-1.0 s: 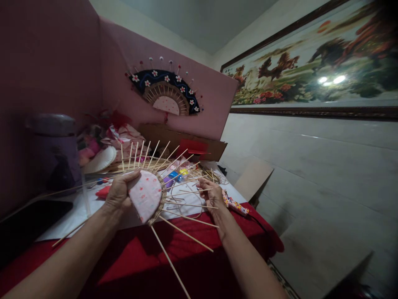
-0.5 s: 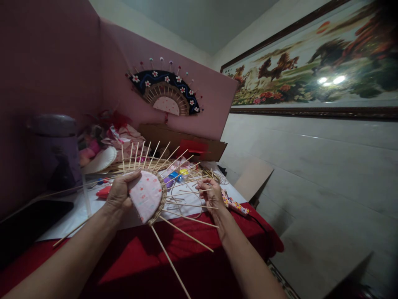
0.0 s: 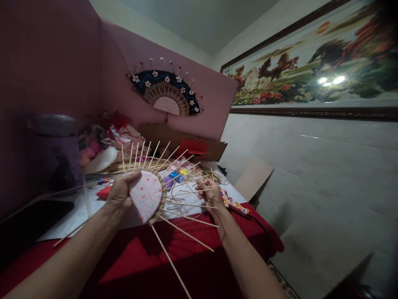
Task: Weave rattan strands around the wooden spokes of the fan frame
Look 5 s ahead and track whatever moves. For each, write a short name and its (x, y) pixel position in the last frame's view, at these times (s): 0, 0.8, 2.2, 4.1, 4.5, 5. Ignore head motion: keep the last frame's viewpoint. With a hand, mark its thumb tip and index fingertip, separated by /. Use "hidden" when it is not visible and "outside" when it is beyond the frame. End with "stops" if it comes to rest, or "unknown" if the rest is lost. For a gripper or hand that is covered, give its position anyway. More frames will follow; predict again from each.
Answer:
thin rattan weaving strand: (188, 198) (189, 195) (184, 187) (187, 197) stops
right hand: (197, 180)/(204, 184) (210, 173)/(214, 175) (195, 201)/(191, 193) (190, 210)/(190, 213) (188, 211)/(190, 212) (185, 213)/(187, 213)

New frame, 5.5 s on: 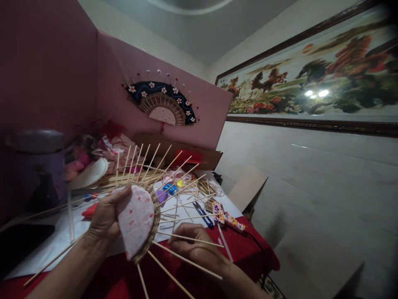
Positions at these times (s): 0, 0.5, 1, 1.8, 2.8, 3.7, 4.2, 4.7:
floral-patterned hot glue gun: (225, 217) (225, 217) (223, 215) (234, 198) (216, 202) (205, 199) (211, 210) (204, 215)
thin rattan weaving strand: (175, 220) (186, 227) (188, 227) (188, 225) hidden (187, 224) (188, 222) (188, 220)
right hand: (170, 246)/(172, 243) (222, 216)/(213, 210) (228, 224)/(223, 214) (235, 204)/(231, 204) (220, 211)/(223, 219) (211, 211)/(222, 220) (212, 224)/(212, 228) (203, 227)/(194, 222)

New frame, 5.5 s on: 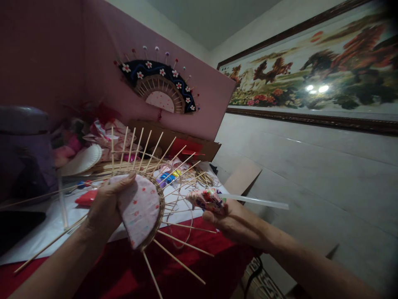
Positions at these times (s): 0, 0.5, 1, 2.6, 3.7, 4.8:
floral-patterned hot glue gun: (208, 201) (209, 201) (209, 201) hidden (209, 199) (226, 188)
left hand: (141, 177)/(140, 178) (138, 179)/(138, 178) (139, 179)/(140, 177) (139, 179)/(139, 177) (139, 180)/(139, 177) (131, 178)/(130, 173)

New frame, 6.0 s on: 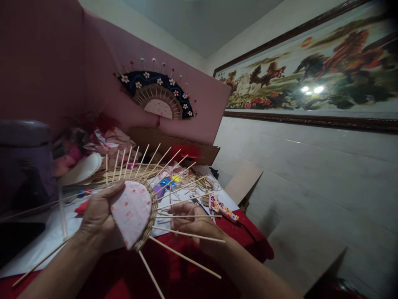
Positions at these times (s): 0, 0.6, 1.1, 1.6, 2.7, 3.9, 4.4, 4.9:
thin rattan weaving strand: (172, 209) (182, 205) stops
right hand: (174, 222)/(171, 212) (184, 211)/(181, 209) (187, 209)/(184, 205) (190, 210)/(188, 203) (186, 210)/(182, 205) (187, 211)/(183, 206) (189, 209)/(187, 201) (185, 206)/(182, 209)

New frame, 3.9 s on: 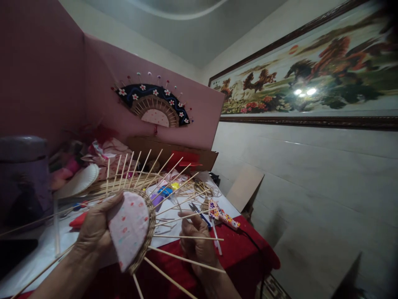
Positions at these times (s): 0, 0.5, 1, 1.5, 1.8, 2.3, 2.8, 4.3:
thin rattan weaving strand: (182, 213) (180, 212) (178, 212) (178, 211) (178, 211) (179, 211) (179, 211) (187, 226)
right hand: (184, 221)/(181, 215) (186, 218)/(184, 209) (182, 215)/(179, 218) (178, 223)/(181, 223) (176, 223)/(182, 222) (178, 222)/(183, 222) (180, 218)/(186, 221) (226, 226)/(223, 220)

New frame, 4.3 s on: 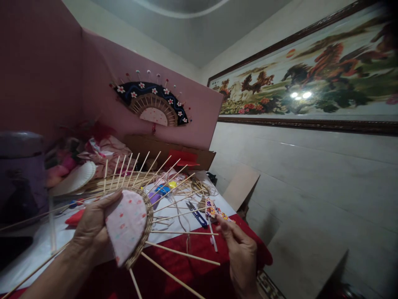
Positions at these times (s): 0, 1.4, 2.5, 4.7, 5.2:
fan frame with wooden spokes and pink half-circle base: (132, 222) (123, 216) (116, 215) stops
thin rattan weaving strand: (184, 224) (181, 223) (165, 214) stops
left hand: (127, 197)/(129, 194) (113, 191)/(118, 186) (104, 190)/(104, 187) stops
right hand: (221, 224)/(219, 218) (201, 228)/(193, 235) (155, 183)/(153, 185) (146, 162)/(147, 158) (150, 165)/(150, 164)

